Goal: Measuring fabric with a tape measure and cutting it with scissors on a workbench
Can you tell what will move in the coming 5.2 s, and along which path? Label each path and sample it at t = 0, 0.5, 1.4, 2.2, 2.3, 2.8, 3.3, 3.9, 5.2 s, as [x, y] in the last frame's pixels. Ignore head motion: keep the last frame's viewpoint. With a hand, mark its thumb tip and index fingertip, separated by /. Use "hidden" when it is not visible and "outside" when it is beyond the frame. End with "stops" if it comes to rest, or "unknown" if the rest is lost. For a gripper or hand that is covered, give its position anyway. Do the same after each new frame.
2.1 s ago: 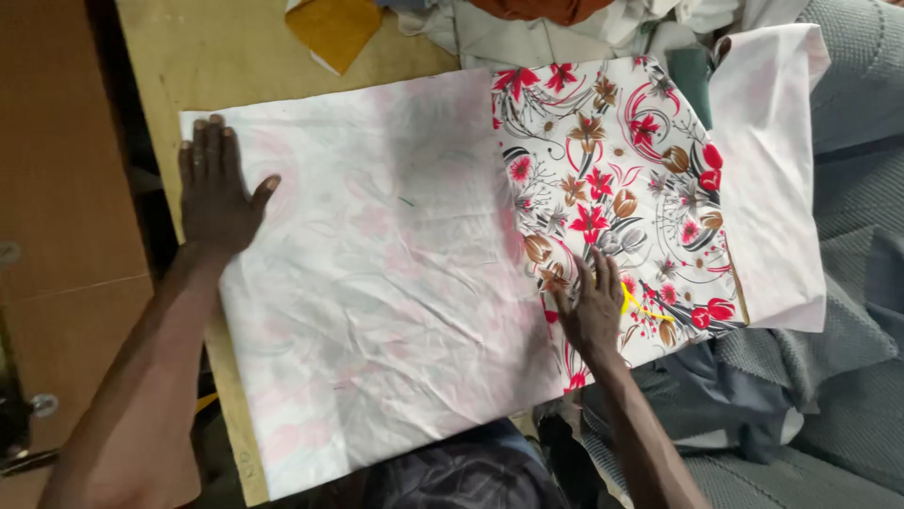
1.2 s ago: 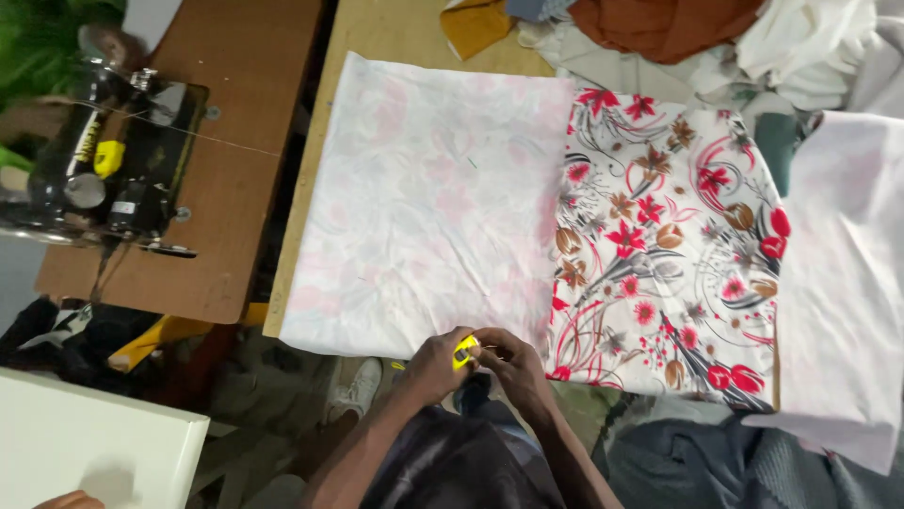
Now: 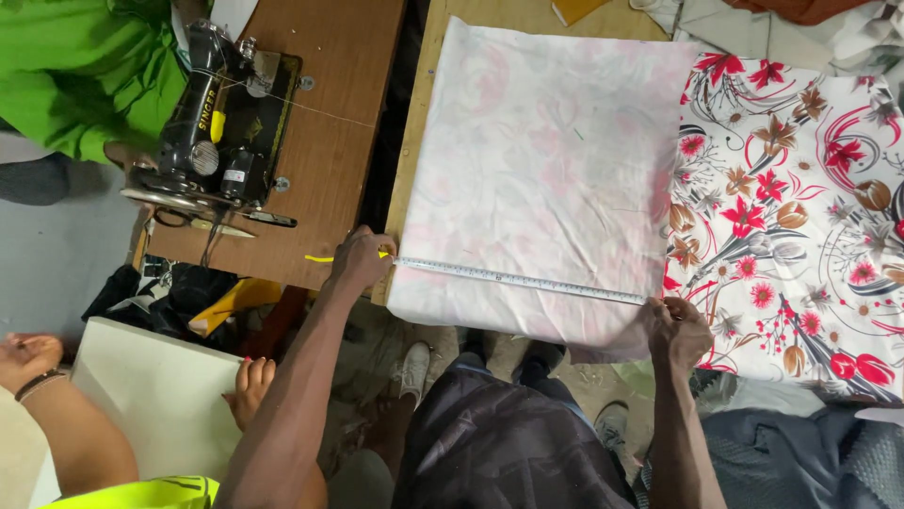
yellow tape measure: [381, 254] [383, 255] [513, 278] [617, 289] [620, 288] [626, 286] [629, 285] [626, 285] [838, 328]
left hand: [387, 258]/[394, 256] [389, 259]/[396, 256] [517, 281]/[517, 277] [610, 291]/[610, 287] [607, 290]/[608, 285] [601, 287]/[604, 285] [613, 287]/[616, 282] [615, 288]/[619, 284] [787, 288]/[784, 281]
right hand: [645, 300]/[661, 301] [643, 302]/[654, 299] [794, 330]/[801, 330] [881, 341]/[891, 340] [883, 340]/[894, 339] [880, 337]/[893, 334] [903, 330]/outside [901, 331]/outside [799, 311]/[798, 309]

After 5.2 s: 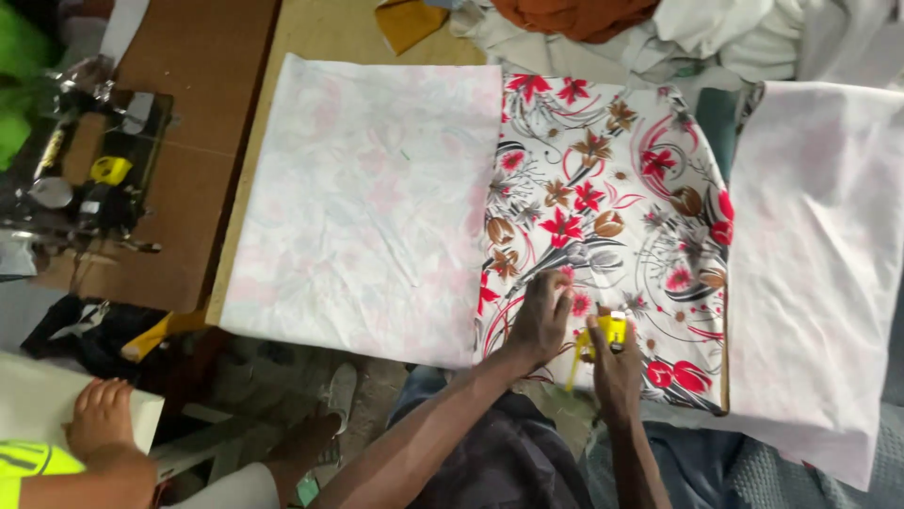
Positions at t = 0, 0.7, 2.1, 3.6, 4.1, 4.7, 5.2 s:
yellow tape measure: [612, 329] [629, 307] stops
floral fabric with white reverse side: [469, 221] [470, 208] [446, 202] [446, 202] [446, 202] [446, 202] [470, 207]
left hand: [568, 291]/[568, 284] [263, 269]/[241, 273] [315, 171]/[301, 133] [418, 151]/[411, 104] [402, 181]/[386, 136] [212, 272]/[185, 257] [263, 337]/[246, 334]
right hand: [587, 314]/[601, 312] [501, 306]/[523, 287] [501, 309]/[521, 290] [494, 307]/[515, 288] [496, 305]/[517, 286] [499, 306]/[518, 287] [456, 324]/[472, 304]

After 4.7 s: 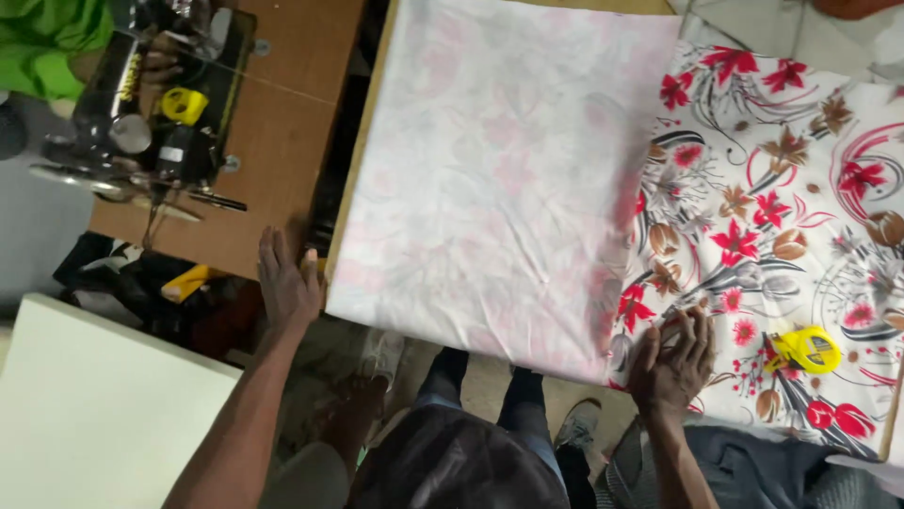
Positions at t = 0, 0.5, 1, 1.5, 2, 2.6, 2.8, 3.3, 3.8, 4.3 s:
floral fabric with white reverse side: [614, 205] [611, 202] [597, 208] [600, 211] [600, 211] [600, 211] [600, 211] [604, 222] [623, 201] [622, 202]
left hand: [314, 251]/[281, 229] [356, 321]/[329, 312] [334, 320]/[328, 321] [404, 300]/[383, 251] [413, 203]/[393, 149] [418, 212]/[400, 152] [435, 211]/[423, 153] [660, 172]/[645, 117] [641, 179]/[635, 124] [629, 169]/[643, 130]
right hand: [651, 327]/[681, 311] [601, 342]/[628, 325] [622, 359]/[650, 337] [626, 359]/[657, 337] [626, 365]/[656, 342] [624, 363]/[653, 342] [649, 341]/[669, 326] [685, 70]/[691, 55] [692, 37]/[692, 35] [662, 58]/[675, 62]

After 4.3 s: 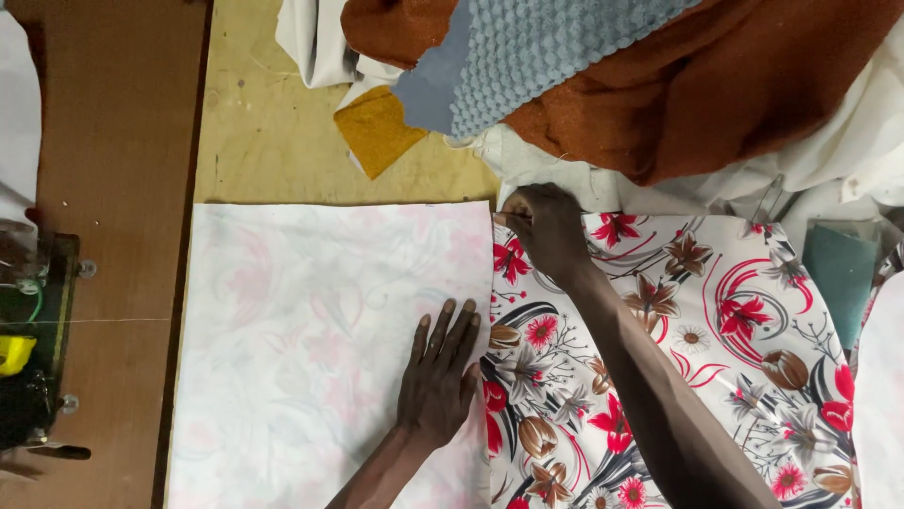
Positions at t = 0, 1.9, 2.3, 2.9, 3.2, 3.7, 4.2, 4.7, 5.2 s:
floral fabric with white reverse side: [476, 399] [407, 462] [479, 390] [462, 449] [473, 501] outside outside outside outside
left hand: [474, 362]/[479, 315] outside/[141, 491] outside outside outside outside outside outside outside
right hand: [493, 218]/[508, 219] outside outside outside outside outside outside outside outside

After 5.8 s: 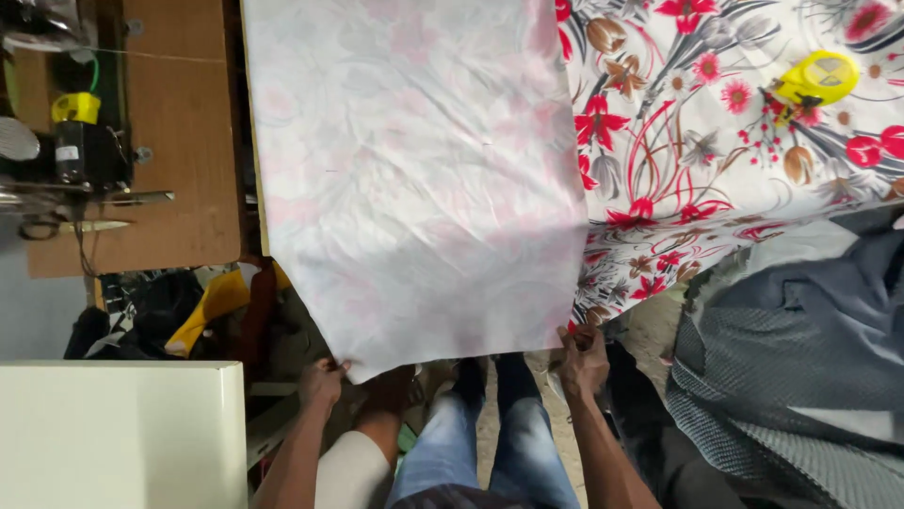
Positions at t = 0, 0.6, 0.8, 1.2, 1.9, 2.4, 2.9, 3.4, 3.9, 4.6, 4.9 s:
yellow tape measure: [821, 78] [821, 78] [821, 78] [821, 78] [815, 76] [709, 113] [710, 165] [758, 150] [736, 152] [853, 116] [892, 100]
floral fabric with white reverse side: [548, 120] [541, 45] stops
left hand: [355, 358]/[342, 361] [331, 298]/[331, 307] [291, 279]/[285, 270] [363, 206]/[298, 188] [519, 145]/[484, 88] [631, 114]/[624, 123] [678, 168]/[670, 152] [680, 141]/[689, 129] [723, 146]/[710, 132] [587, 139]/[580, 137] [576, 145]/[572, 139]
right hand: [564, 329]/[579, 329] [583, 309]/[584, 306] [566, 255]/[565, 244] [509, 193]/[532, 137] [773, 84]/[822, 41] [704, 103]/[694, 103] [701, 188]/[709, 144] [766, 121]/[717, 137] [712, 199]/[707, 144] [813, 142]/[797, 121] [857, 114]/[852, 117]

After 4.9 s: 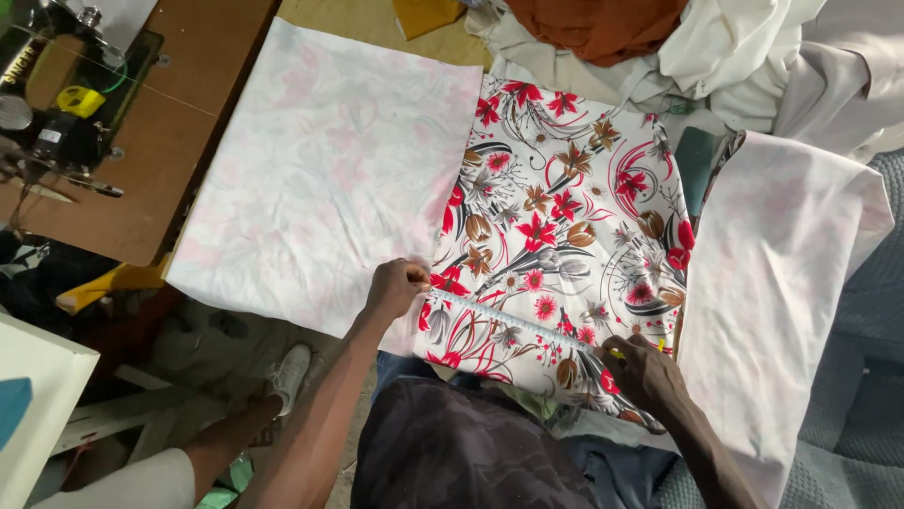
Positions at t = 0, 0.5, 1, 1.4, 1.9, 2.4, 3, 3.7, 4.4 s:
yellow tape measure: [617, 355] [638, 354] [707, 366] [715, 367] [707, 366] [713, 363] [708, 363] [705, 362] [700, 364]
right hand: [601, 354]/[604, 353] [619, 353]/[621, 346] [677, 366]/[684, 362] [674, 361]/[687, 360] [670, 362]/[676, 363] [673, 359]/[683, 363] stops

